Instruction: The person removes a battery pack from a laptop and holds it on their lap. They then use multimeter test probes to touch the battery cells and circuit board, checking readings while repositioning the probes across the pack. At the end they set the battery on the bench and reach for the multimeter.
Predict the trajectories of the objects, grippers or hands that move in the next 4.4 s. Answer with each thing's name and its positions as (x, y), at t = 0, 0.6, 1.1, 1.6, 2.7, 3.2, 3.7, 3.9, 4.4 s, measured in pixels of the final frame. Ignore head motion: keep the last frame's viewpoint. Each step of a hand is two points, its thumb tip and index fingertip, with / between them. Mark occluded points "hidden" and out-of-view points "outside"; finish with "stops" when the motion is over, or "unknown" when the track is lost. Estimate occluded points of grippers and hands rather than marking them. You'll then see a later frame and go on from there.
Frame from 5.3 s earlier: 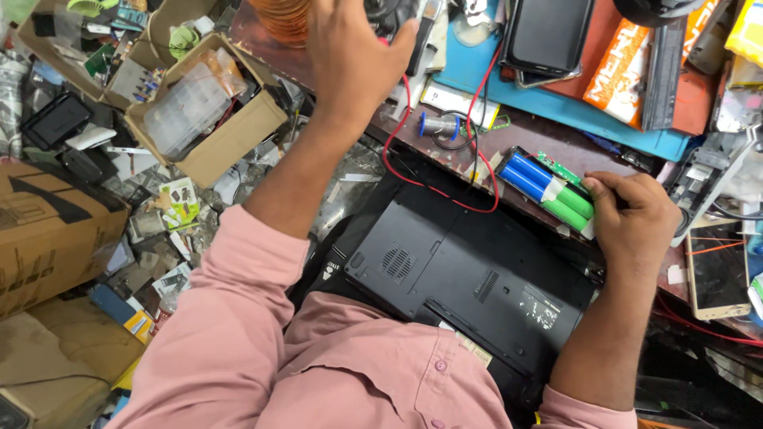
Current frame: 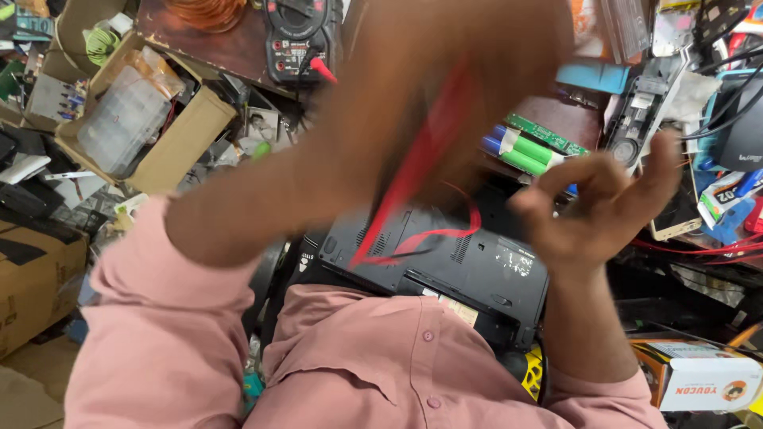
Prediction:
grey test probe with red lead: hidden (552, 226) (502, 245) (493, 237) hidden hidden hidden (382, 143) (420, 111)
grey test probe with black lead: hidden (577, 293) (529, 305) (518, 302) (627, 302) (658, 300) (697, 297) (611, 218) (580, 208)
black multimeter: (298, 33) (279, 40) (287, 53) (296, 68) stops
right hand: (518, 189)/(632, 133) (559, 230)/(547, 226) (510, 251)/(504, 242) (496, 249)/(495, 240) (647, 271)/(646, 290) unknown

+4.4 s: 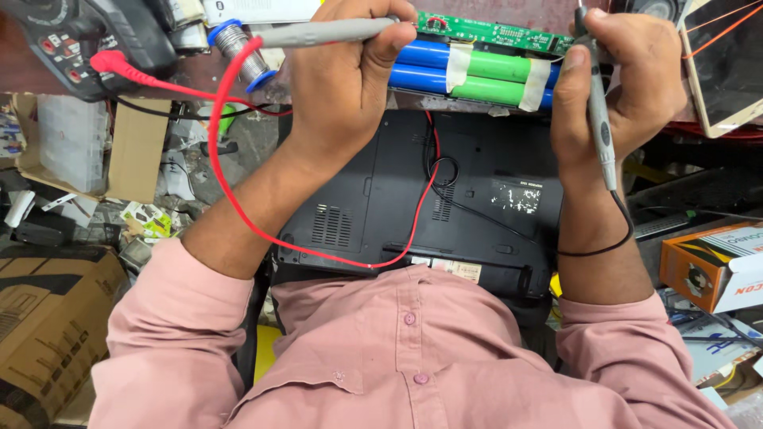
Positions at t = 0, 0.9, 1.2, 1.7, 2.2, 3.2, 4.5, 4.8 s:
grey test probe with red lead: (328, 32) (323, 10) (327, 19) (333, 17) (328, 33) (352, 41) (394, 25) (347, 51)
grey test probe with black lead: (597, 107) (586, 111) (584, 110) (668, 98) (716, 114) (681, 118) (694, 112) (685, 117)
left hand: (405, 38)/(398, 28) (408, 23)/(398, 19) (412, 19)/(400, 19) (418, 22)/(404, 17) (417, 29)/(401, 29) (405, 38)/(414, 33) (432, 19)/(424, 17) (428, 24)/(402, 28)
right hand: (579, 50)/(595, 14) (564, 52)/(580, 25) (562, 51)/(578, 24) (643, 30)/(675, 3) (652, 66)/(640, 60) (626, 66)/(616, 66) (632, 46)/(619, 48) (647, 64)/(650, 43)

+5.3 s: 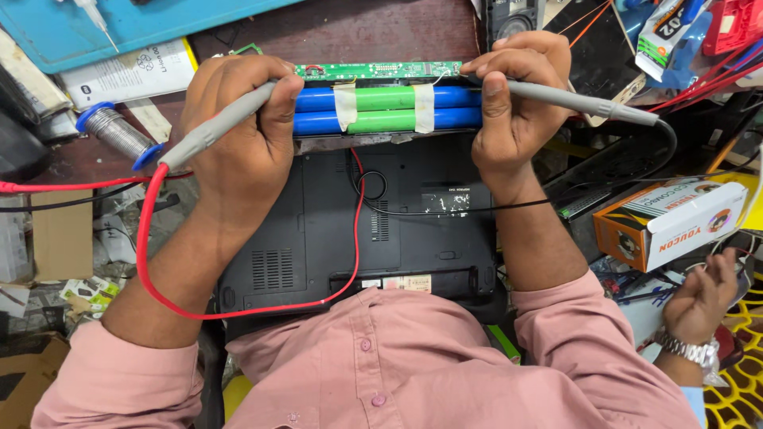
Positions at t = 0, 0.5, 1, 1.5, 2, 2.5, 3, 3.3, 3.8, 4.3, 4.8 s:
grey test probe with red lead: (223, 123) (226, 121) (266, 94) (279, 78) (256, 101) (148, 104) (231, 61) (256, 73) (286, 68) (310, 62) (293, 88)
grey test probe with black lead: (570, 100) (563, 93) (553, 81) (543, 70) (563, 90) (558, 89) (555, 89) (556, 94) (548, 82) (547, 69) (566, 94)
left hand: (296, 85)/(280, 84) (299, 81)/(282, 81) (311, 75)/(293, 66) (315, 67)/(287, 58) (309, 75)/(284, 68) (240, 70)/(250, 49) (306, 50)/(300, 51) (316, 63)/(305, 60) (329, 59)/(309, 56) (348, 60)/(315, 49) (343, 73)/(315, 64)
right hand: (490, 73)/(483, 74) (494, 67)/(484, 63) (495, 52)/(485, 54) (498, 48)/(502, 42) (488, 58)/(486, 59) (485, 60)/(481, 61) (480, 53)/(480, 59) (481, 56)/(480, 59) (482, 46)/(480, 51) (498, 41)/(499, 47) (493, 60)/(487, 61)

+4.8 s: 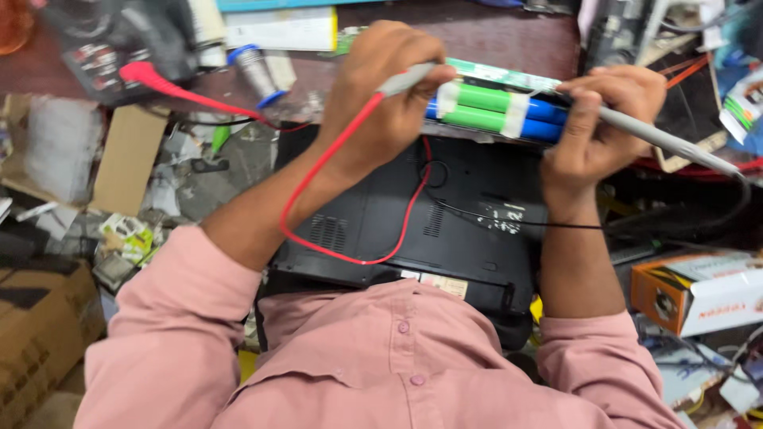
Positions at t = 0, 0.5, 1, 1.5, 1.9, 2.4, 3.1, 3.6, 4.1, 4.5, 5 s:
grey test probe with red lead: (408, 79) (388, 104) (388, 106) (395, 114) (399, 116) (424, 109) (438, 103) (396, 122) (388, 124) (389, 125) (428, 109)
grey test probe with black lead: (650, 135) (644, 164) (621, 156) (544, 149) (540, 148) (552, 147) (552, 140) (655, 124) (679, 136) (669, 129) (633, 107)
left hand: (454, 75)/(433, 63) (448, 85)/(434, 65) (449, 84)/(434, 63) (442, 88)/(436, 72) (445, 87)/(436, 76) (456, 85)/(440, 56) (466, 86)/(447, 64) (443, 88)/(434, 76) (443, 87)/(435, 79) (443, 87)/(435, 79) (460, 86)/(443, 65)
right hand: (587, 91)/(578, 93) (597, 111)/(594, 102) (553, 106)/(579, 94) (498, 120)/(499, 98) (496, 119)/(493, 97) (503, 114)/(503, 102) (502, 108)/(504, 96) (637, 92)/(640, 65) (620, 115)/(599, 104) (612, 106)/(594, 98) (625, 88)/(611, 82)

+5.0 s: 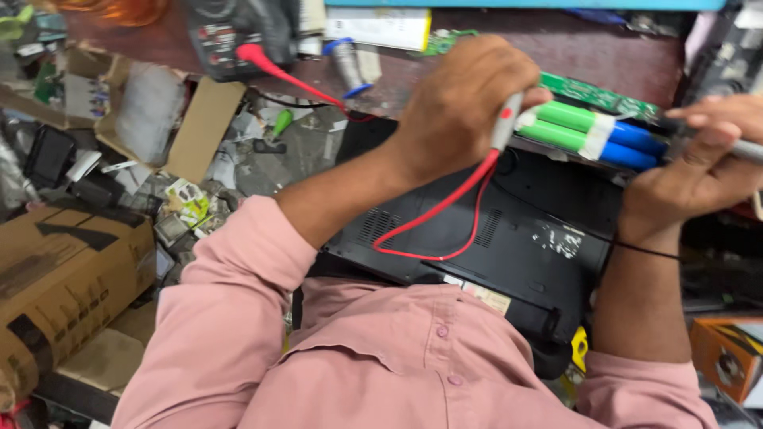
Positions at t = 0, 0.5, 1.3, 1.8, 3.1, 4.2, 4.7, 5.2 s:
grey test probe with red lead: (507, 119) (512, 118) (470, 125) (473, 127) (509, 118) (452, 118) (442, 122) (458, 117)
grey test probe with black lead: (733, 144) (754, 148) outside outside (758, 152) outside outside (722, 173)
left hand: (544, 100)/(532, 77) (550, 97)/(532, 75) (526, 97)/(520, 84) (527, 96)/(517, 89) (547, 95)/(530, 77) (517, 100)/(509, 82) (519, 96)/(504, 83) (527, 104)/(516, 81)
right hand: (728, 123)/(711, 115) (735, 124)/(713, 116) (737, 147)/(708, 139) (736, 138)/(708, 134) (751, 132)/(725, 128) (711, 143)/(696, 136) (701, 140)/(689, 133) (695, 118)/(716, 108)

